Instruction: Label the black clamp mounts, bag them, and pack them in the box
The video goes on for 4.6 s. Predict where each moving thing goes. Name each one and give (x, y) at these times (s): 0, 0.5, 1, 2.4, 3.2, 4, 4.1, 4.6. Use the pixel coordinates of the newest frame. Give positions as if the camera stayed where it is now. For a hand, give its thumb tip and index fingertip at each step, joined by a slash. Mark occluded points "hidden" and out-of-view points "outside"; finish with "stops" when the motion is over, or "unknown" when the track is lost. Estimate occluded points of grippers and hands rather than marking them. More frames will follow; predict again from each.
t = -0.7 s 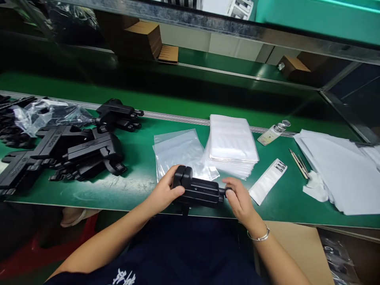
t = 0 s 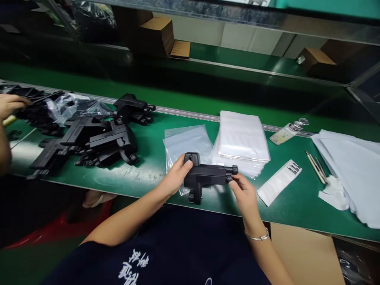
black clamp mount: (206, 175) (208, 175) (198, 161) (219, 184) (208, 179) (196, 169) (198, 168) (206, 169)
white label backing strip: (279, 182) (279, 182) (279, 182) (279, 182) (279, 182) (279, 182) (279, 184) (252, 202)
left hand: (192, 160)/(194, 160) (199, 168)/(197, 157) (182, 146)/(189, 152) (211, 187)/(211, 156) (194, 165)/(202, 173) (193, 155)/(188, 147) (195, 155)/(189, 144) (260, 183)/(260, 177)
right hand: (229, 182)/(226, 179) (230, 177)/(227, 176) (211, 200)/(201, 189) (240, 177)/(230, 170) (220, 186)/(224, 176) (304, 172)/(305, 169) (302, 170)/(300, 166) (270, 184)/(265, 178)

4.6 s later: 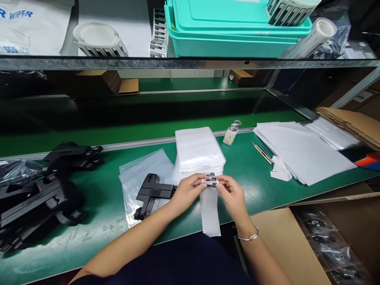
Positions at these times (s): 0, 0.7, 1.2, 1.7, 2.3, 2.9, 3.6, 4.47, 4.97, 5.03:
black clamp mount: (154, 192) (154, 192) (155, 192) (158, 201) (155, 201) (159, 200) (153, 200) (190, 172) (181, 175) (181, 174)
white label backing strip: (210, 206) (216, 211) (232, 190) (236, 181) stops
small black-and-white label: (210, 176) (222, 162) (219, 161) (168, 202) (166, 203) (169, 201) (164, 203) hidden hidden hidden
left hand: (208, 186)/(209, 180) (207, 201)/(212, 186) (146, 187)/(152, 176) (156, 201)/(162, 187) (156, 202)/(162, 188) (162, 206)/(167, 203) (144, 199)/(146, 186) (147, 224)/(158, 222) (151, 209)/(150, 219) (147, 207)/(148, 217)
right hand: (217, 183)/(214, 179) (221, 178)/(227, 165) (221, 166)/(222, 166) (172, 194)/(174, 201) (171, 196)/(174, 202) (182, 197)/(178, 185) (179, 202)/(171, 191) (206, 177)/(200, 177) (199, 178)/(193, 175) (199, 178)/(194, 176)

